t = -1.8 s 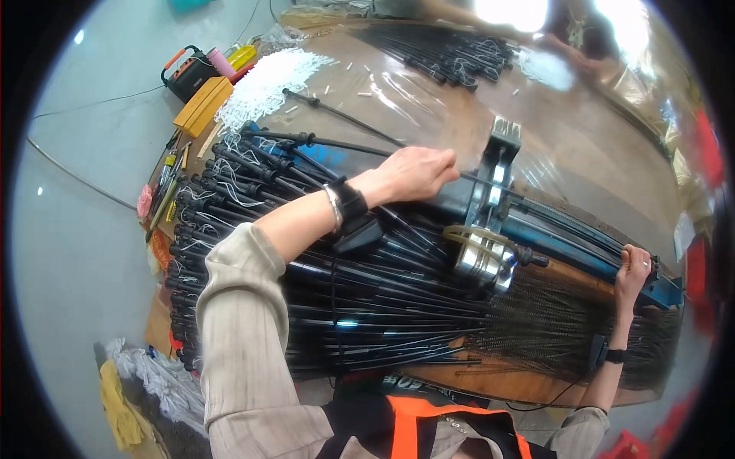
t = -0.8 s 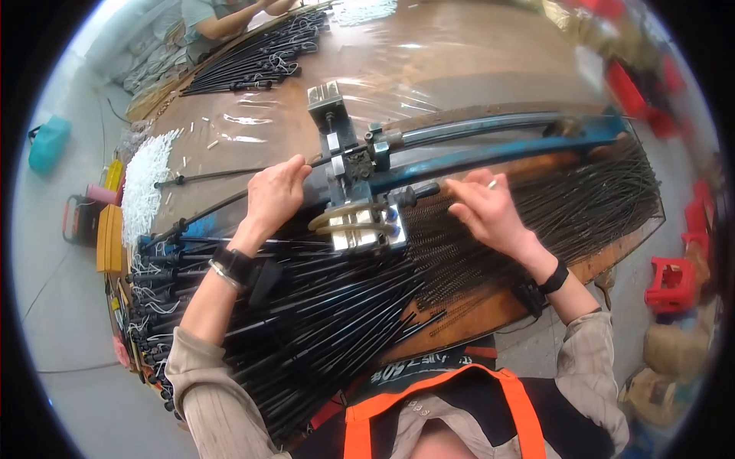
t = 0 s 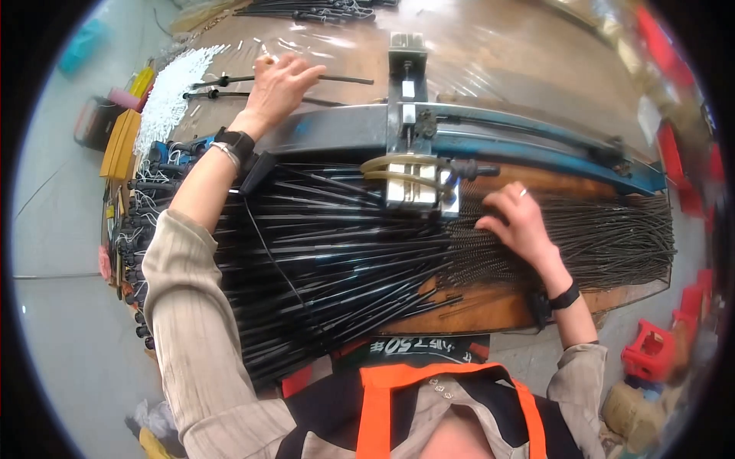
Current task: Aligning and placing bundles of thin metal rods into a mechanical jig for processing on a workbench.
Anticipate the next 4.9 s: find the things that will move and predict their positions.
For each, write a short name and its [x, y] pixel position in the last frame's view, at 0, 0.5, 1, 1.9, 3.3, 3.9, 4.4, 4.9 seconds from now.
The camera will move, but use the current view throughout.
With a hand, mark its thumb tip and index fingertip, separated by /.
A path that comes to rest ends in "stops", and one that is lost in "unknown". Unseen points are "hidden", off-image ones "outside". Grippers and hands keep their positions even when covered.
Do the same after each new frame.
black umbrella shaft: [281, 79] [306, 33] stops
black umbrella shaft: hidden [306, 181] [212, 161] [416, 190] [590, 128] [522, 90] [415, 86] [328, 121]
long thin coil spring: hidden hidden hidden [594, 239] [644, 200] [622, 194] [583, 162] [585, 187]
left hand: [309, 80]/[315, 76] [359, 201]/[351, 196] [318, 196]/[315, 190] [489, 224]/[477, 220] [591, 147]/[609, 146] [533, 101]/[552, 97] [442, 98]/[475, 83] [402, 138]/[454, 124]
right hand: [482, 222]/[489, 200] [471, 229]/[473, 221] [472, 228]/[463, 219] [542, 233]/[536, 218] [648, 195]/[658, 190] [622, 202]/[615, 188] [581, 178]/[573, 173] [545, 180]/[544, 163]

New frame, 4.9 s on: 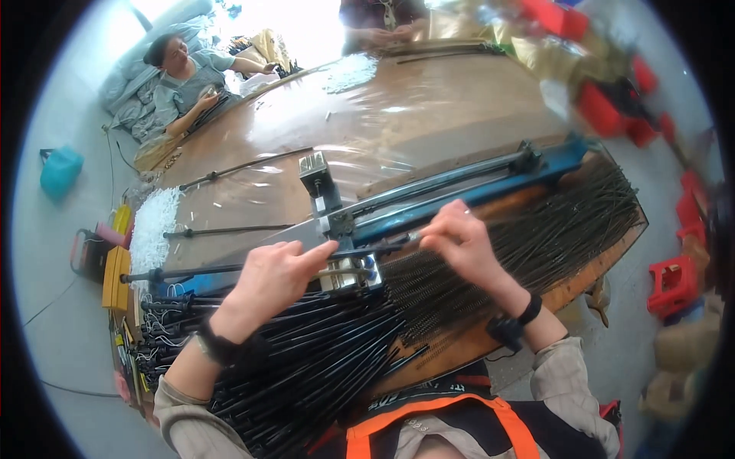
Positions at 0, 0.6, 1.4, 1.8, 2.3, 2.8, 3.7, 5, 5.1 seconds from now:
black umbrella shaft: [258, 266] [257, 265] [166, 273] [180, 275] [256, 245] [258, 252] [263, 250] [255, 188] [255, 188]
long thin coil spring: [459, 227] [435, 233] [242, 132] [266, 152] [410, 203] [412, 203] hidden hidden hidden
left hand: [306, 261]/[334, 238] [293, 263]/[321, 238] [168, 277]/[163, 264] [183, 273]/[179, 260] [286, 244]/[279, 244] [293, 246]/[286, 250] [304, 227]/[295, 232] [319, 346]/[315, 340] [321, 345]/[318, 339]
right hand: [420, 242]/[417, 228] [408, 242]/[404, 225] [295, 219]/[294, 214] [320, 204]/[321, 206] [489, 178]/[490, 176] [491, 181]/[490, 175] [399, 249]/[394, 237] [388, 322]/[386, 315] [390, 322]/[387, 315]

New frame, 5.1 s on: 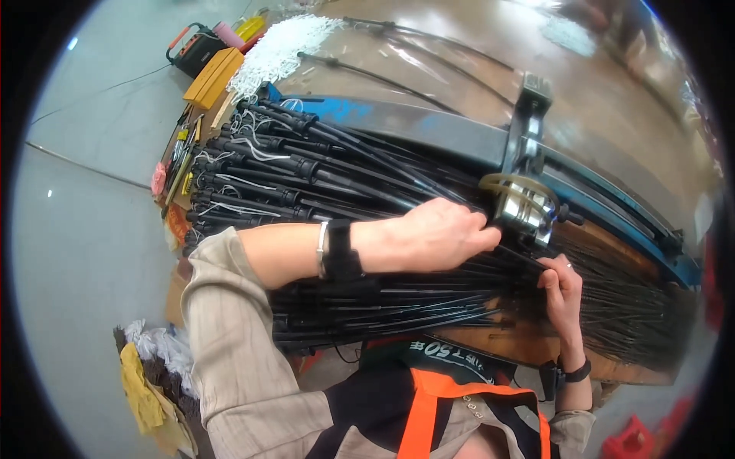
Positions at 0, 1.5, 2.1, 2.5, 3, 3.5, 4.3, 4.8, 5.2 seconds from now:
black umbrella shaft: [413, 180] [649, 205] [587, 125] [550, 120] [446, 36] [350, 15] [325, 61] [444, 93] [419, 108]
long thin coil spring: hidden [683, 278] [668, 256] [662, 261] [644, 159] [604, 7] [569, 43] [629, 185] [613, 182]
left hand: [477, 246]/[478, 237] [645, 221]/[661, 226] [596, 156]/[625, 166] [560, 138]/[598, 148] [480, 55]/[499, 43] [363, 20]/[369, 3] [351, 59]/[354, 44] [491, 117]/[486, 112] [501, 131]/[487, 128]
right hand: [544, 270]/[541, 260] [683, 262]/[689, 260] [660, 250]/[660, 241] [637, 227]/[643, 213] [639, 214]/[643, 203] [568, 123]/[568, 120] [552, 122]/[560, 125] [661, 221]/[662, 220] [658, 219]/[661, 221]

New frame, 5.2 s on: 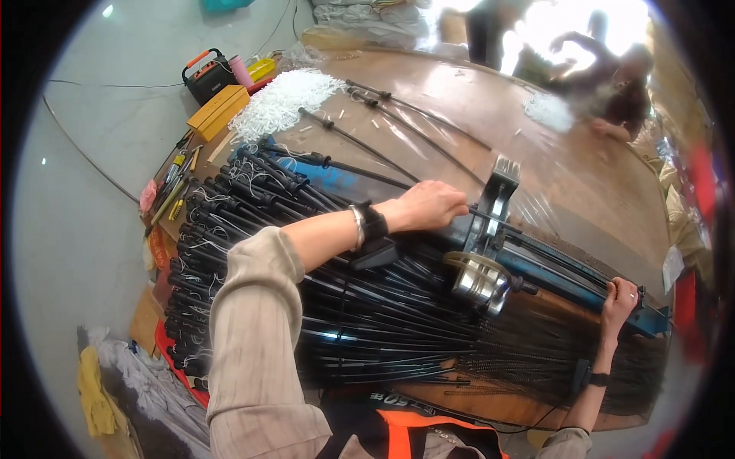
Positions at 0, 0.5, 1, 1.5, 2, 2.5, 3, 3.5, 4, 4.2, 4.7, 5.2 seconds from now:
black umbrella shaft: [396, 184] [410, 182] [421, 176] [426, 154] hidden hidden hidden hidden hidden hidden hidden hidden
black umbrella shaft: hidden hidden hidden hidden [402, 245] [449, 261] [525, 292] [591, 246] [618, 270] [610, 243] [560, 211] [410, 109]
long thin coil spring: hidden hidden hidden hidden hidden hidden [569, 321] [619, 307] [633, 322] [630, 322] [614, 299] [598, 155]
dark metal sliding jig carriage: [629, 301] [636, 285] stops
left hand: [464, 209]/[452, 206] [466, 202]/[455, 200] [472, 197]/[462, 195] [454, 173]/[451, 168] [429, 273]/[425, 263] [431, 285]/[429, 278] [485, 305]/[509, 294] [576, 254]/[590, 255] [600, 270]/[612, 270] [592, 251]/[605, 252] [548, 211]/[562, 212] [430, 114]/[428, 101]
right hand: [612, 281]/[615, 282] [579, 286]/[581, 271] [537, 285]/[542, 272] [511, 313]/[525, 304] [495, 326]/[504, 326] [507, 313]/[509, 303] [529, 320]/[541, 302] [605, 310]/[625, 291] [625, 304]/[641, 292] [619, 315]/[632, 301] [609, 296]/[617, 285] [518, 198]/[517, 192]

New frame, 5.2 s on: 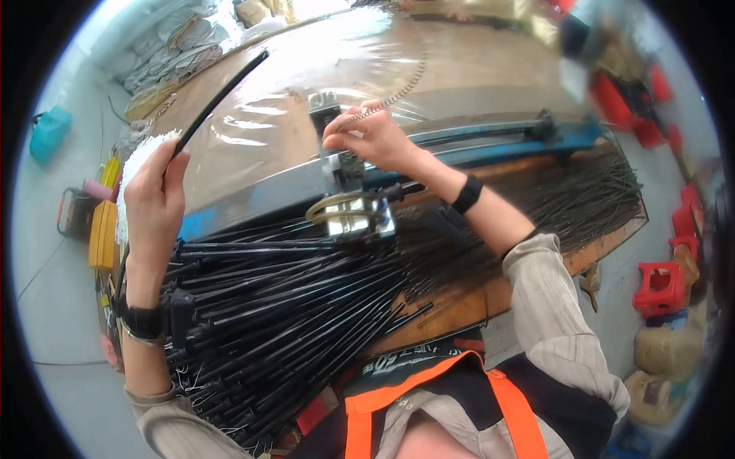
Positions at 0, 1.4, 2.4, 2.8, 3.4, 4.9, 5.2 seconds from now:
black umbrella shaft: [164, 166] [256, 194] [240, 196] [238, 172] [243, 97] stops
black umbrella shaft: hidden hidden hidden hidden [263, 262] [439, 124] [476, 128]
long thin coil spring: [385, 34] [429, 147] hidden hidden hidden hidden hidden
long thin coil spring: hidden hidden hidden hidden hidden [558, 150] [574, 151]
left hand: [181, 154]/[176, 142] [296, 185]/[288, 190] [305, 164]/[296, 168] [286, 163]/[283, 158] [309, 262]/[303, 254] [457, 136]/[474, 127] [488, 141]/[501, 134]
right hand: [334, 139]/[331, 134] [509, 135]/[513, 133] [418, 193]/[412, 179] [422, 224]/[427, 209] [421, 244]/[416, 240] [552, 150]/[558, 134] [583, 145]/[585, 145]

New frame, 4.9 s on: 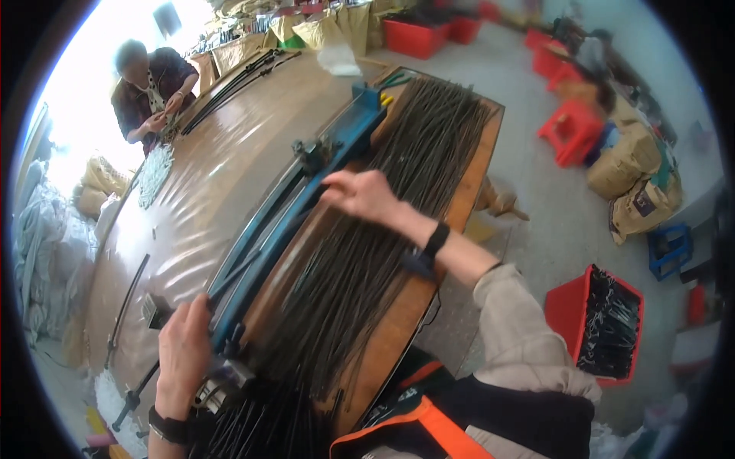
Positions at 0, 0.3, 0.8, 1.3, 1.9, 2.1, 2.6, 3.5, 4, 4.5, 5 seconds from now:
black umbrella shaft: [184, 333] [211, 298] [229, 304] [207, 312] [168, 403] [162, 411] [108, 437] outside [160, 433] [169, 439] [165, 419]
long thin coil spring: [324, 195] [351, 166] [354, 187] [326, 207] [276, 294] [279, 294] [138, 319] [122, 352] [206, 315] [220, 322] hidden
dark metal sliding jig carriage: [311, 155] [311, 155] [311, 155] [311, 155] [311, 155] [311, 155] [311, 155] [311, 155] [317, 178] [313, 193] [216, 303]
left hand: [206, 318]/[209, 299] [234, 291]/[238, 270] [252, 294]/[257, 270] [223, 304]/[227, 277] [176, 383]/[177, 360] [174, 397]/[174, 375] [111, 425]/[101, 415] outside/[132, 458] [174, 412]/[172, 410] [179, 407]/[183, 409] [176, 388]/[176, 390]
right hand: [317, 203]/[311, 180] [356, 149]/[359, 147] [356, 160]/[357, 156] [318, 222]/[311, 199] [247, 310]/[240, 300] [235, 337]/[221, 326] [240, 297]/[231, 292] [172, 376]/[173, 374] [267, 231]/[266, 229] [277, 232]/[276, 228] [257, 327]/[242, 323]

